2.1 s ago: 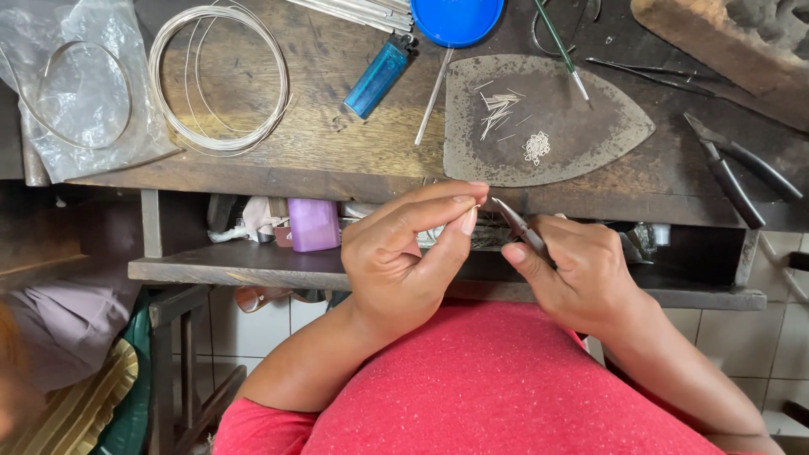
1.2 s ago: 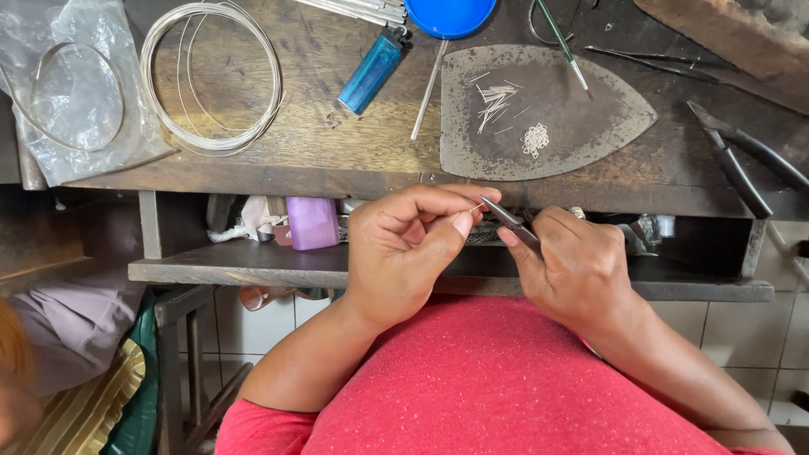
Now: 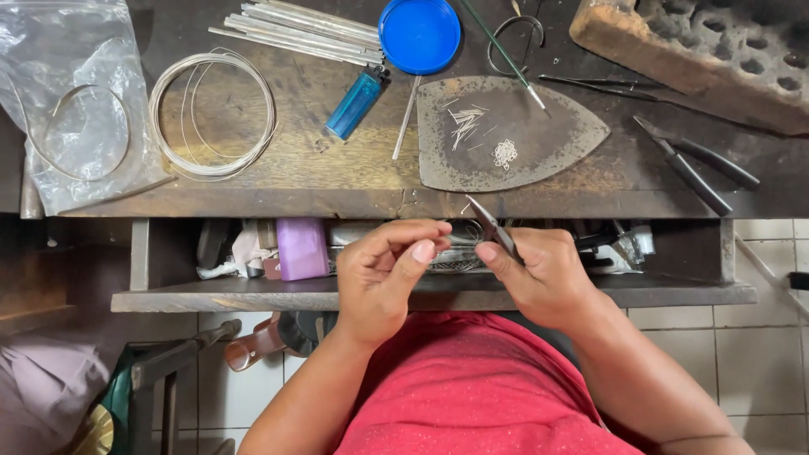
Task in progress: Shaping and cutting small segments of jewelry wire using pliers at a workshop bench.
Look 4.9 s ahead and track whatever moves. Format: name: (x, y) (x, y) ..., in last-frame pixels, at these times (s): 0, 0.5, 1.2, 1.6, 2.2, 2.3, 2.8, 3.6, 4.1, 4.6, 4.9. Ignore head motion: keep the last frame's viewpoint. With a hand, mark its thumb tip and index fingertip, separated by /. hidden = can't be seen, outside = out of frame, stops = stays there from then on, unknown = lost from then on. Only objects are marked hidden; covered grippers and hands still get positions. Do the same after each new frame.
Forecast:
small pointed metal pliers: (498, 234) (491, 256) (492, 269) (492, 268) (494, 268) (493, 268) (493, 267) (494, 275) (531, 357) (522, 363) (518, 347)
small silver wire piece: (465, 207) (449, 238) (450, 241) (452, 241) (455, 240) (451, 240) (451, 237) (453, 246) (512, 359) (499, 366) (486, 342)
left hand: (430, 241)/(441, 239) (444, 249)/(451, 235) (448, 250)/(445, 241) (441, 254)/(445, 244) (430, 253)/(441, 232) (439, 252)/(446, 237) (444, 248)/(449, 236) (444, 255)/(447, 241) (494, 391)/(502, 345) (494, 379)/(494, 369) (475, 364)/(478, 345)
right hand: (486, 238)/(513, 278) (479, 258)/(512, 276) (479, 269)/(510, 286) (480, 268)/(516, 287) (482, 269)/(514, 288) (482, 267)/(515, 287) (480, 263)/(516, 283) (481, 270)/(513, 291) (499, 346)/(524, 349) (502, 354)/(525, 359) (486, 339)/(504, 346)

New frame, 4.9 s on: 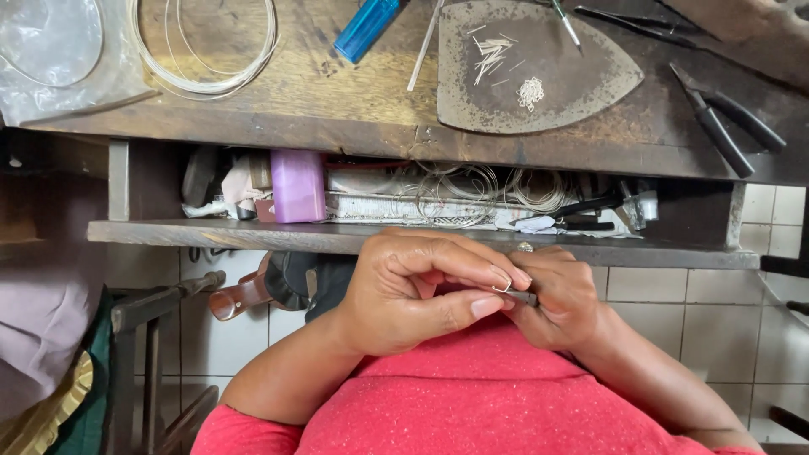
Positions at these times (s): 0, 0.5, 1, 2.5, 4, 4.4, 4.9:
small pointed metal pliers: (528, 298) (520, 270) (525, 259) (522, 254) (524, 233) (532, 221) (527, 226)
small silver wire piece: (502, 288) (491, 248) (491, 236) (493, 222) (494, 188) (502, 179) (498, 187)
left hand: (497, 305)/(503, 284) (481, 263)/(490, 237) (485, 243)/(497, 229) (488, 223)/(490, 215) (499, 188)/(502, 181) (504, 174)/(515, 167) (494, 181)/(503, 180)
right hand: (497, 288)/(512, 297) (494, 271)/(499, 271) (501, 259)/(506, 261) (506, 267)/(535, 279) (507, 241)/(524, 254) (515, 229)/(520, 227) (508, 235)/(525, 240)

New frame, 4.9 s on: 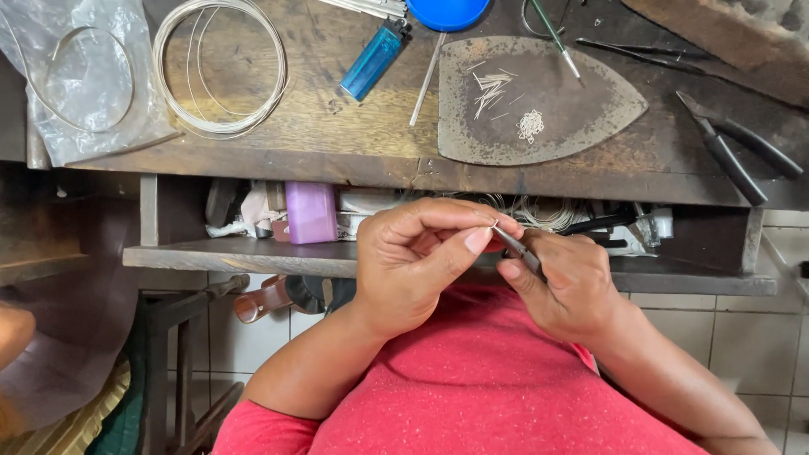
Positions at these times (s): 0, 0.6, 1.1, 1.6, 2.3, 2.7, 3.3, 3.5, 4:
small pointed metal pliers: (527, 257) (527, 260) (526, 262) (528, 261) (530, 264) (536, 275) (553, 273) (553, 269) (551, 262)
small silver wire piece: (494, 225) (493, 228) (493, 230) (495, 230) (498, 238) (509, 253) (532, 256) (531, 252) (527, 243)
left hand: (484, 231)/(492, 230) (485, 238)/(488, 234) (487, 241)/(489, 235) (491, 238)/(491, 236) (487, 251)/(490, 239) (501, 270)/(499, 246) (526, 264)/(527, 254) (526, 256)/(525, 249) (521, 245)/(520, 238)
right hand: (507, 267)/(527, 268) (509, 272)/(524, 274) (506, 275)/(519, 270) (508, 272)/(515, 257) (509, 271)/(512, 258) (516, 279)/(517, 266) (534, 255)/(543, 269) (533, 253)/(541, 258) (532, 242)/(535, 248)

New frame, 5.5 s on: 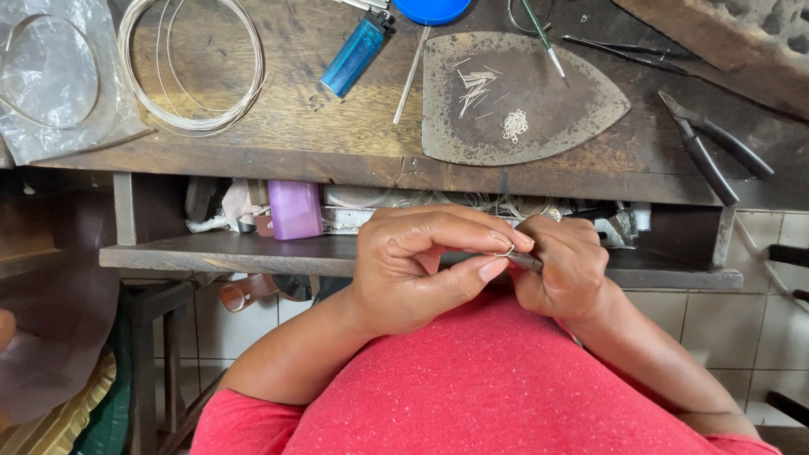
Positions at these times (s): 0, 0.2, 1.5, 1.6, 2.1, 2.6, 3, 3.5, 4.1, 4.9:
small pointed metal pliers: (532, 264) (530, 262) (513, 269) (513, 262) (517, 245) (517, 232) stops
small silver wire piece: (508, 252) (506, 249) (486, 253) (488, 242) (493, 220) (495, 205) stops
left hand: (504, 258)/(505, 249) (504, 260)/(505, 247) (484, 257)/(503, 234) (488, 247)/(502, 225) (494, 218)/(492, 199) (499, 213)/(496, 186) (489, 206)/(492, 188) (485, 200)/(495, 189) (488, 202)/(495, 193) (489, 202)/(490, 194)
right hand: (524, 239)/(528, 255) (522, 241)/(526, 253) (495, 280)/(522, 280) (498, 276)/(514, 285) (495, 254)/(515, 259) (500, 242)/(508, 268) (499, 245)/(506, 274) (502, 244)/(506, 277) stops

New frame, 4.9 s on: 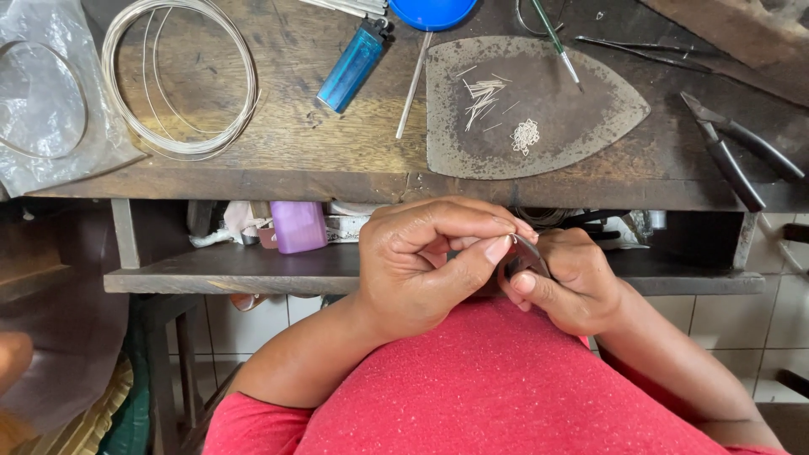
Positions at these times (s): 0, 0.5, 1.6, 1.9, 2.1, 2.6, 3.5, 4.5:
small pointed metal pliers: (530, 258) (530, 250) (524, 238) (524, 238) (525, 249) (520, 241) (529, 249) (515, 228)
small silver wire piece: (513, 239) (507, 223) (496, 205) (498, 207) (497, 216) (493, 210) (505, 226) (478, 195)
left hand: (502, 241)/(503, 234) (497, 228)/(507, 223) (487, 209)/(495, 215) (488, 208)/(500, 213) (482, 214)/(495, 210) (482, 213)/(492, 214) (490, 237)/(504, 225) (466, 197)/(484, 194)
right hand: (520, 278)/(524, 305) (518, 267)/(522, 298) (514, 259)/(521, 288) (514, 261)/(522, 297) (518, 276)/(524, 316) (510, 264)/(510, 291) (516, 266)/(528, 293) (503, 239)/(543, 258)

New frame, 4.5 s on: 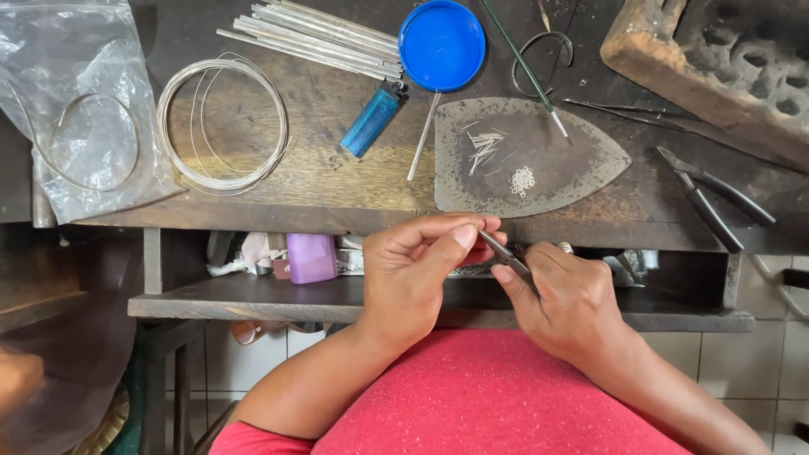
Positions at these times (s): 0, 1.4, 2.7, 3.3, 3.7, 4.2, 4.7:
small pointed metal pliers: (513, 262) (516, 262) (500, 274) stops
small silver wire piece: (479, 230) (474, 242) (470, 248) (473, 254) (471, 251) (474, 248) (479, 254)
left hand: (469, 231)/(485, 229) (464, 248)/(461, 220) (462, 250)/(467, 245) (465, 255)/(467, 252) (463, 252)/(465, 249) (467, 252)/(468, 249) (467, 259)/(471, 253)
right hand: (503, 271)/(540, 290) (508, 271)/(547, 287) (491, 294)/(495, 320) (488, 297)/(492, 326) (487, 294)/(492, 326) (488, 295)/(496, 332) (490, 297)/(502, 329)

